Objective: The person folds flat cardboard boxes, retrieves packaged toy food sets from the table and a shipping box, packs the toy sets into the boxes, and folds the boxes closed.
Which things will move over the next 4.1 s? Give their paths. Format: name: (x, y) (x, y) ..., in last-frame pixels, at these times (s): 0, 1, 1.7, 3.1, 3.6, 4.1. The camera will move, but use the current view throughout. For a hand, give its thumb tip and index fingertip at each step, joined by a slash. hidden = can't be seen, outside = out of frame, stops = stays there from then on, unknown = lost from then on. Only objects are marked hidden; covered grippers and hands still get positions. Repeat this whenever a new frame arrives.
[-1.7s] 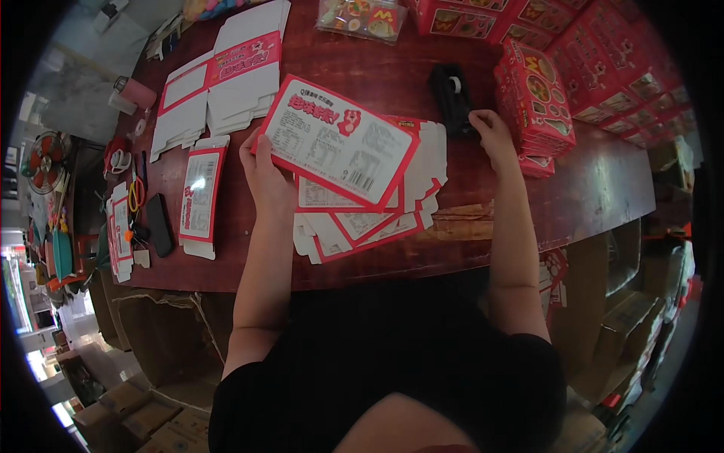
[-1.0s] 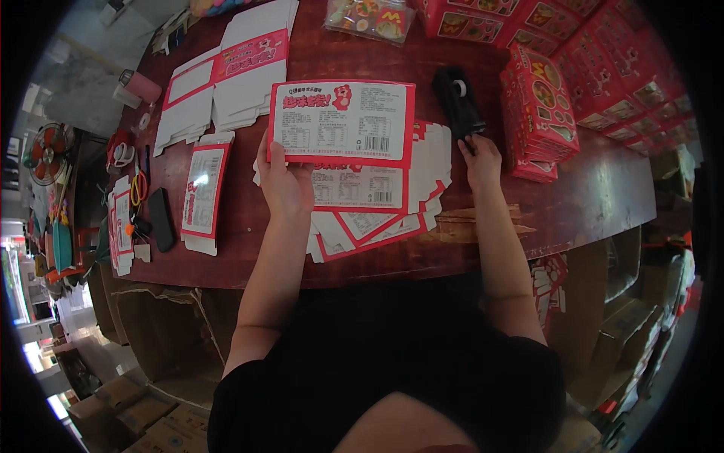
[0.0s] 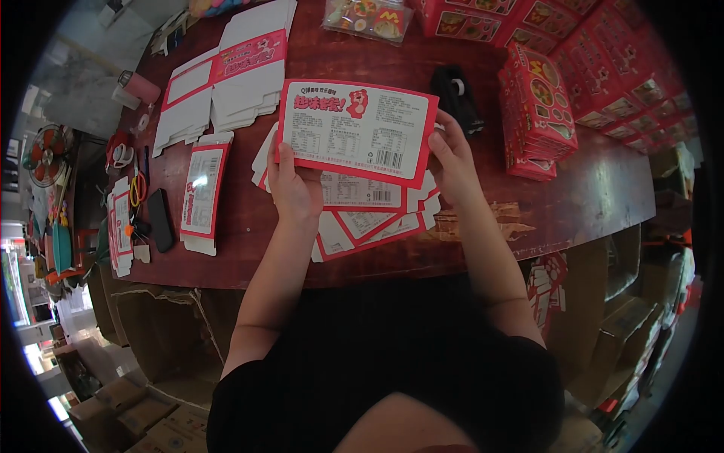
red and white toy box: (356, 131) (558, 78) (548, 88) stops
red and white toy box: (204, 191) (207, 181) (182, 175) (374, 185) (389, 201) (390, 207)
left hand: (280, 143)/(286, 129) (212, 172)/(182, 153) (158, 182)/(143, 177) (343, 173)/(342, 167) (372, 164)/(345, 128) (360, 152)/(356, 149)
right hand: (428, 130)/(428, 109) (591, 117)/(592, 97) (619, 402)/(571, 395) (522, 394)/(577, 297) (403, 154)/(410, 123) (402, 144)/(389, 143)

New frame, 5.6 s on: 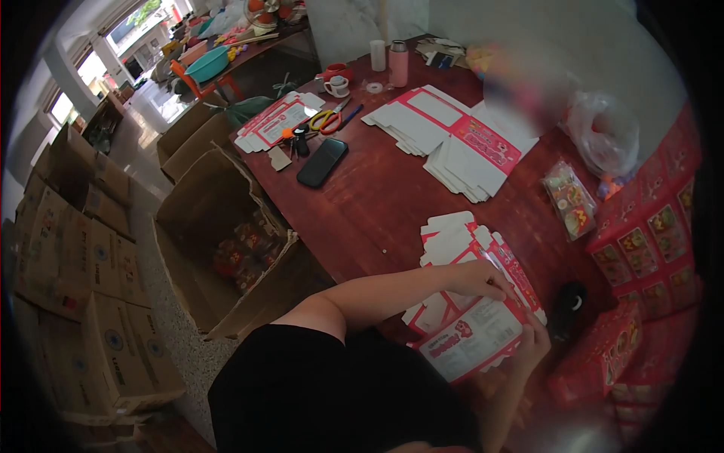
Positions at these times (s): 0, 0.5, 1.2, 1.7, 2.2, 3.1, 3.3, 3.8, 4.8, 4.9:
red and white toy box: (475, 337) (549, 310) (489, 338) (486, 343) (487, 345) (482, 320) (483, 321) (482, 322) (478, 329) (491, 321)
left hand: (500, 299)/(510, 295) (494, 298)/(497, 271) (498, 315)/(500, 293) (495, 295)/(493, 286) (502, 302)/(501, 298) (499, 262)/(492, 267) (500, 264)/(493, 270) (499, 264)/(493, 270) (515, 303)/(511, 299) (513, 277)/(511, 272)
right hand: (525, 323)/(528, 312) (547, 337)/(553, 323) (510, 322)/(533, 306) (518, 324)/(527, 317) (527, 316)/(528, 315) (567, 331)/(565, 330) (567, 330)/(566, 329) (556, 340)/(555, 338) (528, 309)/(521, 293) (560, 319)/(561, 310)

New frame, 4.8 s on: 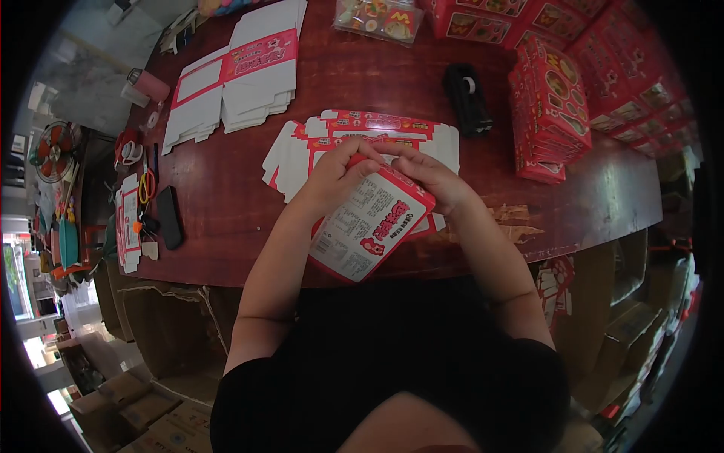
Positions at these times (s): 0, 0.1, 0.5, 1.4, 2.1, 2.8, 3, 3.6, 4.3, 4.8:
red and white toy box: (364, 222) (363, 207) (358, 139) (359, 135) (370, 136) (429, 132) (517, 85) (560, 77) stops
red and white toy box: (322, 153) (322, 153) (322, 153) (322, 153) (322, 153) (322, 153) (322, 153) (322, 153) (322, 153) (342, 135)
clear packet of toy food: (378, 19) (378, 19) (378, 19) (378, 19) (378, 19) (378, 19) (378, 19) (378, 19) (378, 22) (366, 74)
left hand: (377, 162)/(374, 160) (345, 145)/(342, 141) (276, 133)/(287, 126) (285, 141)/(300, 132) (290, 139)/(307, 130) (411, 209)/(420, 195) (396, 188)/(393, 145) (359, 177)/(345, 139) (359, 171)/(342, 136) (358, 171)/(344, 130)
right hand: (402, 151)/(384, 141) (457, 122)/(450, 113) (486, 118)/(486, 114) (469, 142)/(467, 141) (431, 145)/(447, 115) (485, 148)/(481, 103) (550, 116)/(564, 88) (452, 106)/(456, 80) outside (356, 33)/(364, 25)

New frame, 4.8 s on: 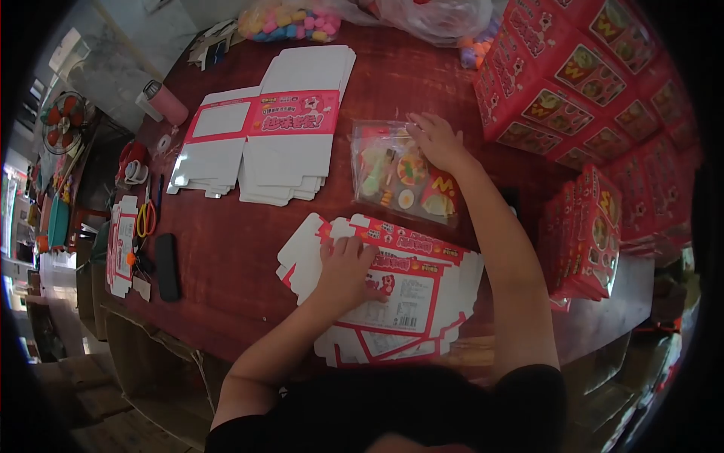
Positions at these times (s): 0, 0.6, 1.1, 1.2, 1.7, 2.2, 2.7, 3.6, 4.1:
red and white toy box: (382, 289) (392, 353) (390, 367) (389, 349) (328, 326) (355, 307) (388, 333) (348, 333) (240, 292)
red and white toy box: hidden (417, 379) (417, 379) (417, 379) (417, 379) (417, 379) (417, 379) (417, 379) (404, 315)
clear packet of toy food: (407, 176) (415, 216) (415, 216) (415, 216) (401, 184) (484, 220) (476, 286) hidden hidden
left hand: (381, 296)/(375, 251) (385, 353)/(380, 344) (390, 371)/(386, 343) (371, 366)/(363, 332) (316, 335)/(314, 312) (339, 319)/(336, 293) (369, 341)/(362, 309) (319, 332)/(319, 309) (342, 311)/(351, 312)
right hand: (411, 130)/(418, 117) (430, 345)/(437, 329) (418, 353)/(418, 347) (423, 325)/(421, 321) (462, 207)/(454, 193) (537, 246)/(527, 235) (515, 321)/(516, 277) (440, 336)/(424, 315) (423, 316)/(426, 294)

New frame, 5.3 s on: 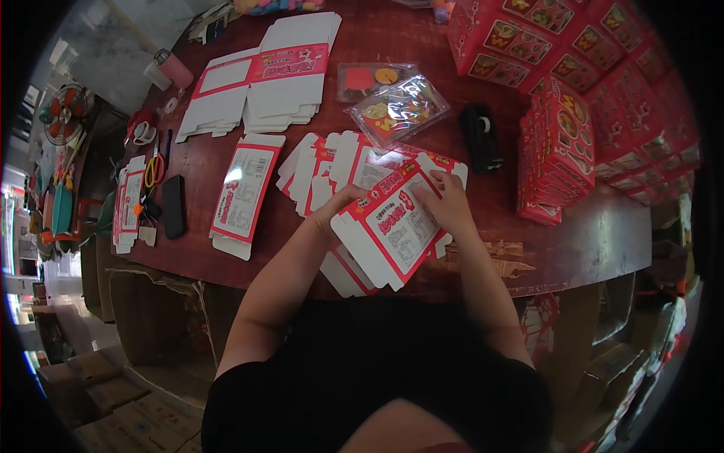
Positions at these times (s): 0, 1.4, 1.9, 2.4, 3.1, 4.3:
red and white toy box: (395, 222) (357, 216) (382, 213) (392, 221) (373, 233) (226, 186)
clear packet of toy food: (398, 111) (395, 111) (450, 111) (463, 135) (422, 161) hidden
left hand: (362, 194)/(379, 198) (341, 225)/(332, 203) (358, 222)/(349, 195) (370, 227)/(364, 203) (348, 237)/(345, 205) (380, 224)/(378, 217)
right hand: (419, 190)/(435, 174) (415, 125)/(404, 101) (449, 129)/(453, 114) (518, 126)/(512, 107) (451, 141)/(444, 132) (404, 230)/(409, 227)

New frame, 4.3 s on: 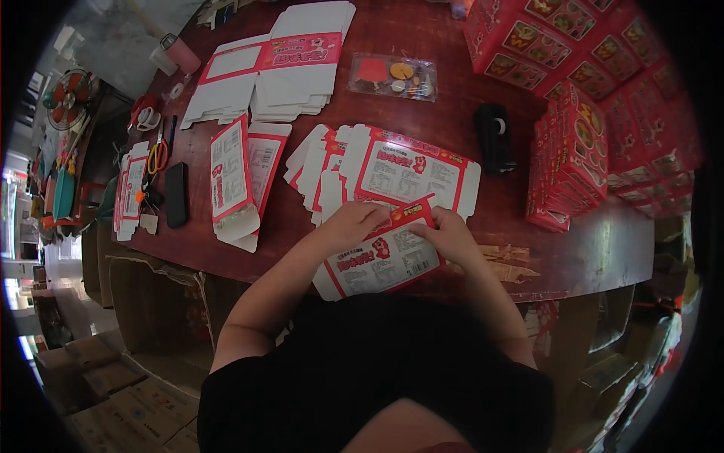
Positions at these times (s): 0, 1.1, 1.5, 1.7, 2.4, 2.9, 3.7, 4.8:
red and white toy box: (379, 255) (361, 205) (353, 206) (357, 202) (397, 218) (403, 220) (306, 187) hidden
clear packet of toy food: (393, 76) (389, 75) (392, 75) (399, 82) (432, 140) (497, 151) hidden hidden
left hand: (390, 223)/(387, 215) (343, 221)/(340, 200) (337, 217)/(333, 199) (345, 212)/(342, 195) (381, 238)/(372, 200) (379, 235)/(371, 202) (279, 205)/(269, 176) (132, 289)/(137, 284)
right hand: (413, 230)/(418, 227) (412, 95)/(420, 79) (433, 89)/(436, 87) (464, 104)/(461, 110) (454, 182)/(471, 151) (487, 172)/(495, 150) (469, 155)/(442, 138) (263, 274)/(250, 274)

